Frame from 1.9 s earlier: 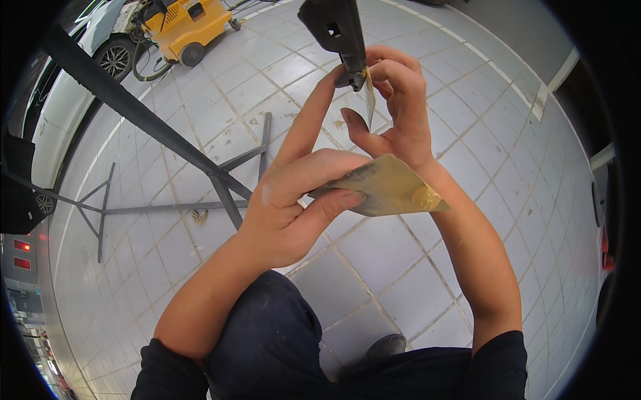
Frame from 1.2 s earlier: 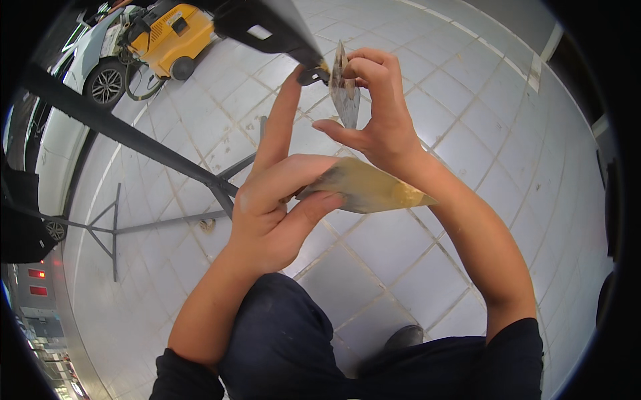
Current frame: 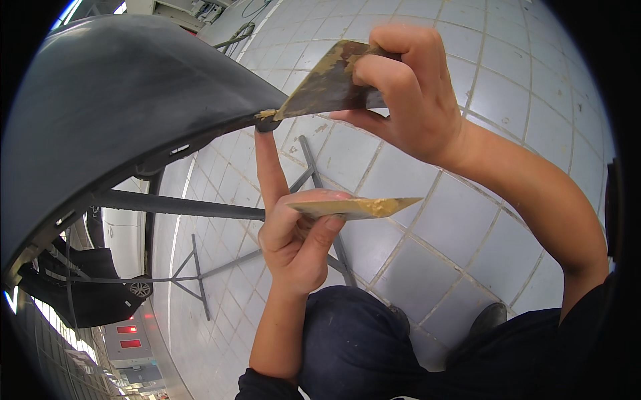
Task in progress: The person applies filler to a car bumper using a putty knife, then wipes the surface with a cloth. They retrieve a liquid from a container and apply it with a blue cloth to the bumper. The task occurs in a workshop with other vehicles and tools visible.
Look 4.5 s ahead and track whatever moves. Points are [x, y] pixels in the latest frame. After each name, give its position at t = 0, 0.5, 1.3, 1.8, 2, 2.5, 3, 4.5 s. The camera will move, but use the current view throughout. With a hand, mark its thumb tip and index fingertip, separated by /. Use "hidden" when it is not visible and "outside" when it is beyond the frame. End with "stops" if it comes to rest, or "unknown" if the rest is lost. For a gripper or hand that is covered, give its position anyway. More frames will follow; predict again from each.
shiny metal putty knife with dark stained back: [333, 82] [322, 75] [349, 85] [324, 81] [342, 83] [356, 77] [325, 83] [336, 103]
right hand: [346, 110]/[357, 71] [341, 83]/[351, 61] [364, 106]/[366, 72] [346, 107]/[348, 68] [359, 108]/[362, 73] [379, 97]/[376, 69] [366, 104]/[337, 92] [355, 143]/[333, 95]

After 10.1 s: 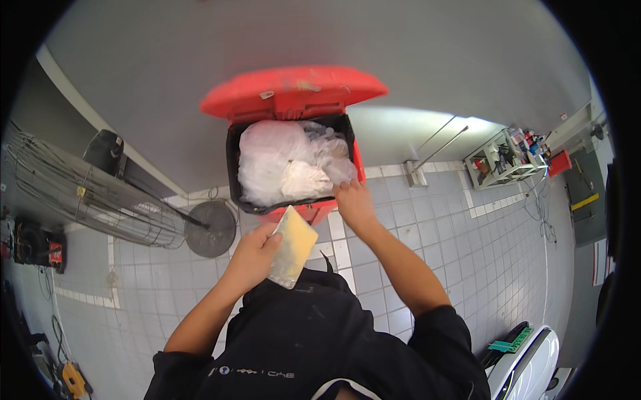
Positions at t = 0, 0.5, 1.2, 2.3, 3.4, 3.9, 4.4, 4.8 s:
metal putty spreader coated in yellow filler: [291, 246] [220, 283] [84, 337] [42, 322] [29, 313] [25, 306] [25, 301] [20, 299]
shiny metal putty knife with dark stained back: [318, 253] [256, 269] [81, 323] [38, 309] [27, 302] [23, 299] [19, 295] hidden
red pedal trash bin lid: [293, 90] [287, 136] stops
left hand: [277, 241]/[282, 237] [220, 288]/[220, 278] [83, 341]/[84, 348] [41, 323]/[39, 323] [28, 315]/[29, 317] [24, 309]/[24, 310] [24, 303]/[24, 302] unknown
right hand: [342, 202]/[339, 200] [259, 280]/[253, 268] [86, 329]/[85, 327] [35, 306]/[35, 304] [25, 303]/[25, 304] [22, 297]/[22, 297] unknown

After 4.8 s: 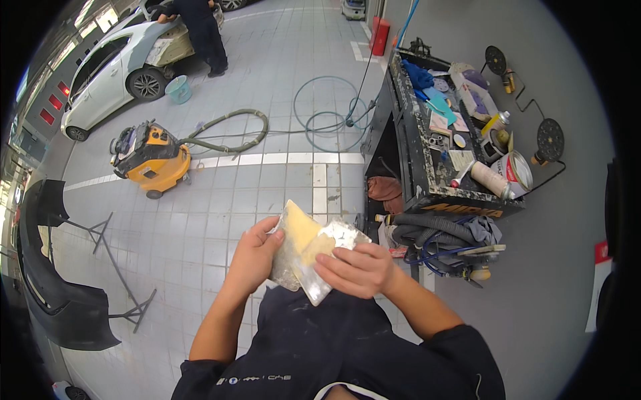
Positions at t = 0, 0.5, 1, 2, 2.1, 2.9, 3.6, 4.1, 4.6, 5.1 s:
metal putty spreader coated in yellow filler: [293, 243] [367, 172] [450, 180] hidden hidden hidden hidden hidden hidden hidden
shiny metal putty knife with dark stained back: [329, 258] [374, 173] [451, 178] hidden hidden hidden hidden hidden hidden hidden
teal and beige sanding cloth: [440, 104] [440, 104] [440, 104] [357, 74] [289, 148] [162, 377] [102, 395] [47, 325] [37, 306] [48, 339]
left hand: [284, 234]/[288, 220] [332, 184]/[331, 173] [322, 162]/[325, 154] [320, 176]/[315, 179] [307, 192]/[278, 175] [159, 378]/[163, 374] outside/[103, 396] [72, 366]/[69, 357] [54, 342]/[52, 338] [47, 316]/[50, 316]
right hand: [347, 237]/[337, 231] [375, 179]/[381, 173] [476, 166]/[479, 174] [377, 75]/[368, 52] [288, 149]/[265, 131] [153, 372]/[152, 378] [101, 399]/[98, 393] [46, 336]/[40, 329] [39, 317]/[34, 312] [52, 344]/[45, 336]

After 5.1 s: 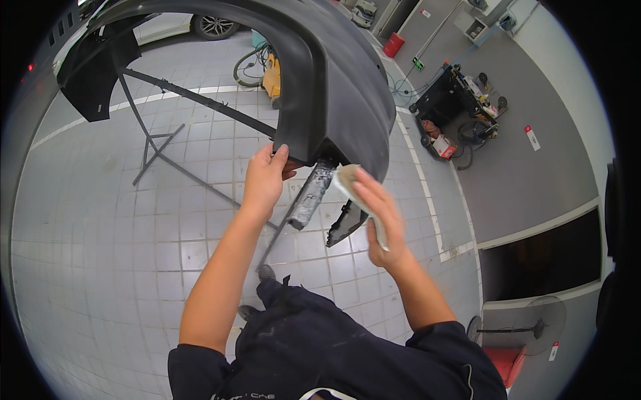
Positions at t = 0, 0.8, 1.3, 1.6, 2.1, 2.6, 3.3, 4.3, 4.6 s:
teal and beige sanding cloth: [359, 200] [295, 90] [284, 155] [291, 139] [286, 150] [289, 142] [293, 138] [238, 184] [257, 137]
left hand: [287, 145]/[295, 148] [291, 172]/[301, 168] [283, 197]/[308, 183] [283, 184]/[303, 178] [282, 194]/[303, 182] [298, 182]/[302, 185] [298, 184]/[299, 188] [228, 163]/[268, 165] [224, 105]/[261, 108]
right hand: [372, 215]/[360, 182] [298, 113]/[297, 79] [284, 182]/[293, 137] [277, 166]/[291, 126] [281, 170]/[289, 132] [288, 156]/[292, 131] [300, 145]/[294, 120] [227, 199]/[269, 175] [260, 152]/[262, 140]

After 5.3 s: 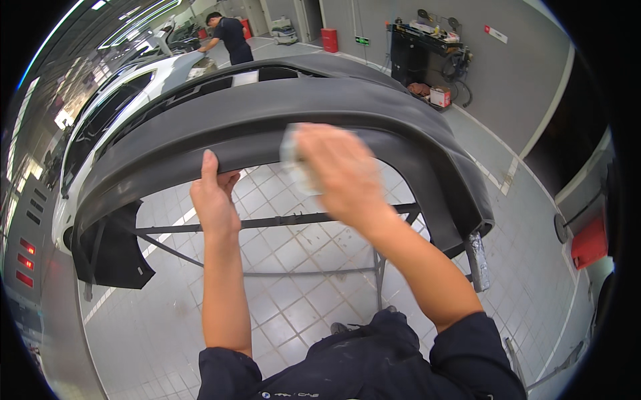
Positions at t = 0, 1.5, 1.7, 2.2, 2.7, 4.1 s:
teal and beige sanding cloth: [306, 158] [111, 216] [169, 189] [162, 189] [91, 231] [109, 284]
left hand: [204, 152]/[226, 156] [111, 214]/[124, 218] [106, 211]/[121, 211] [85, 243]/[95, 233] [99, 287]/[106, 276] [114, 280]/[120, 276]
right hand: [321, 166]/[308, 135] [118, 220]/[105, 205] [170, 195]/[165, 166] [154, 188]/[158, 155] [94, 238]/[85, 218] [114, 290]/[104, 279]

